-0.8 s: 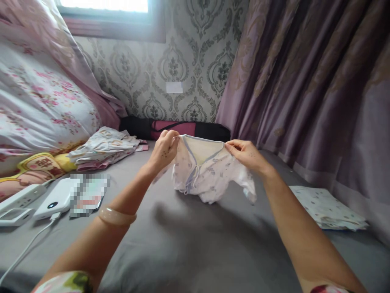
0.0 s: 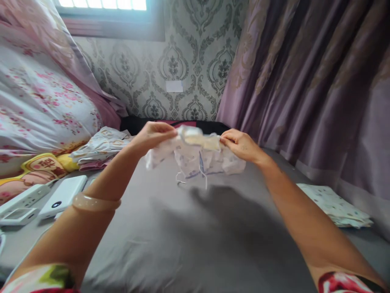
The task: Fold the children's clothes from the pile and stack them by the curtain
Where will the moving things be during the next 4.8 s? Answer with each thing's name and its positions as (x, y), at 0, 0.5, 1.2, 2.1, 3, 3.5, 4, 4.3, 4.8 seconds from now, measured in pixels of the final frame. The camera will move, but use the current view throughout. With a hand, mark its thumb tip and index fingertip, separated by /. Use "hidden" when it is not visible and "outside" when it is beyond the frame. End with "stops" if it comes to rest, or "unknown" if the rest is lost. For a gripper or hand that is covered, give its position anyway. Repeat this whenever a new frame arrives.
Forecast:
white baby shirt with blue trim: (196, 155) (192, 155) (198, 157) (195, 205) (194, 182) (192, 180) (194, 175) stops
left hand: (176, 130)/(174, 131) (178, 131)/(175, 133) (169, 134)/(171, 134) (179, 171)/(177, 174) (184, 159)/(181, 161) (183, 159)/(180, 157) (209, 181)/(209, 179) (211, 187)/(210, 186) (210, 186)/(210, 185)
right hand: (223, 133)/(221, 139) (220, 132)/(219, 137) (229, 136)/(225, 138) (212, 173)/(214, 177) (205, 161)/(205, 161) (207, 158)/(206, 158) (226, 175)/(231, 176) (229, 177)/(227, 175) (244, 173)/(238, 171)

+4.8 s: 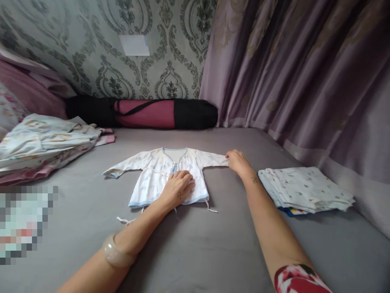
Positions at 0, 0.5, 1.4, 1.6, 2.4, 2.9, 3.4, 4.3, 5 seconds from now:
left hand: (193, 183)/(194, 182) (185, 180)/(187, 174) (181, 181)/(186, 174) (168, 163)/(171, 157) (116, 173)/(111, 173) (103, 159)/(113, 154) (108, 162)/(105, 164) (108, 163)/(99, 163) (168, 194)/(166, 191)
right hand: (233, 161)/(225, 159) (228, 159)/(229, 156) (196, 156)/(198, 149) (196, 158)/(199, 151) (152, 152)/(151, 150) (145, 161)/(147, 153) (143, 164)/(144, 154) (175, 168)/(175, 173) (173, 189)/(175, 185)

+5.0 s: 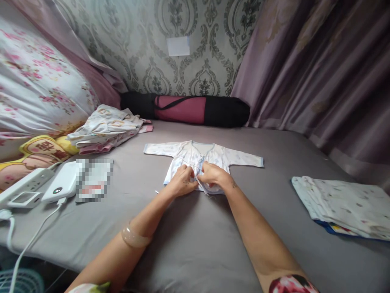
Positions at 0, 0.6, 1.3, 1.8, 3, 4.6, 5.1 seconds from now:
left hand: (196, 181)/(194, 178) (192, 177)/(193, 178) (202, 179)/(205, 182) (173, 167)/(171, 170) (169, 179)/(163, 178) (180, 170)/(182, 163) (182, 169)/(180, 160)
right hand: (201, 178)/(202, 175) (203, 177)/(203, 178) (202, 167)/(196, 165) (222, 155)/(222, 159) (231, 182)/(228, 179) unknown

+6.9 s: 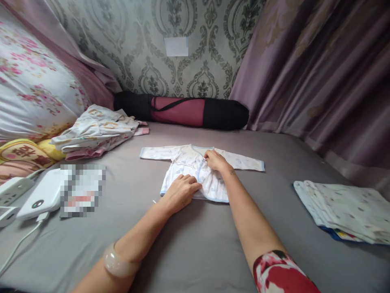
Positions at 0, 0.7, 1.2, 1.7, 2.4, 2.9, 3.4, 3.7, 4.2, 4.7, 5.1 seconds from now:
left hand: (198, 188)/(201, 190) (202, 187)/(206, 180) (201, 191)/(202, 177) (200, 191)/(201, 177) (195, 187)/(199, 177) (202, 192)/(201, 178) (203, 193)/(201, 177) (199, 188)/(198, 177) (186, 178)/(183, 167) (153, 179)/(153, 172) (160, 172)/(159, 166)
right hand: (207, 159)/(204, 159) (204, 160)/(202, 158) (208, 169)/(211, 158) (205, 152)/(209, 146) (200, 188)/(203, 173) (212, 189)/(205, 184) (211, 160)/(217, 153) (210, 171)/(214, 161) (202, 201)/(200, 183) (249, 182)/(241, 174) (224, 180)/(223, 167)

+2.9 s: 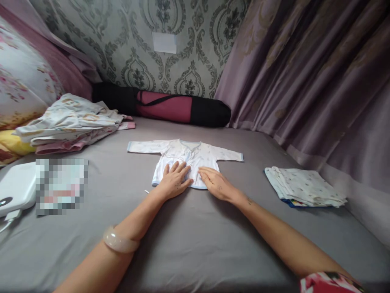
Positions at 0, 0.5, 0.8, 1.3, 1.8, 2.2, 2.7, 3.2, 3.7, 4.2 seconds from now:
left hand: (192, 180)/(191, 168) (193, 180)/(190, 167) (189, 176)/(188, 167) (177, 168)/(173, 159) (145, 169)/(143, 165) (151, 163)/(150, 159) (169, 164)/(171, 160) (200, 165)/(200, 156) (201, 167)/(198, 159) (207, 156)/(210, 154)
right hand: (201, 175)/(195, 173) (199, 152)/(204, 147) (198, 162)/(201, 153) (193, 185)/(190, 172) (232, 168)/(225, 163) (211, 168)/(210, 158) (194, 172)/(192, 163) (231, 147)/(231, 144) (240, 155)/(242, 154) (240, 155)/(241, 156)

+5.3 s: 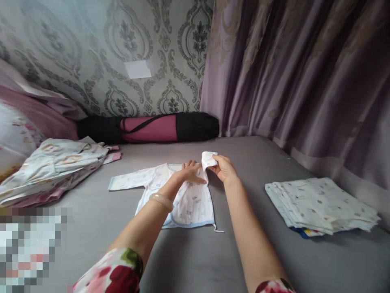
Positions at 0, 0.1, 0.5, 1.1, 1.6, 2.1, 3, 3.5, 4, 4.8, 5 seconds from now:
left hand: (206, 184)/(203, 166) (206, 184)/(203, 164) (179, 169)/(180, 165) (178, 174)/(178, 167) (173, 175)/(177, 167) (174, 177)/(176, 172) (155, 191)/(159, 183) (125, 183)/(124, 179) (115, 180)/(111, 180) (114, 172)/(116, 174) (112, 172)/(115, 174)
right hand: (211, 156)/(212, 155) (207, 156)/(208, 155) (200, 160)/(200, 159) (213, 155)/(208, 153) (193, 173)/(195, 165) (194, 175)/(198, 165) (182, 173)/(187, 165) (166, 181)/(171, 170) (166, 181)/(171, 170) (154, 166)/(155, 166) (154, 166)/(156, 166)

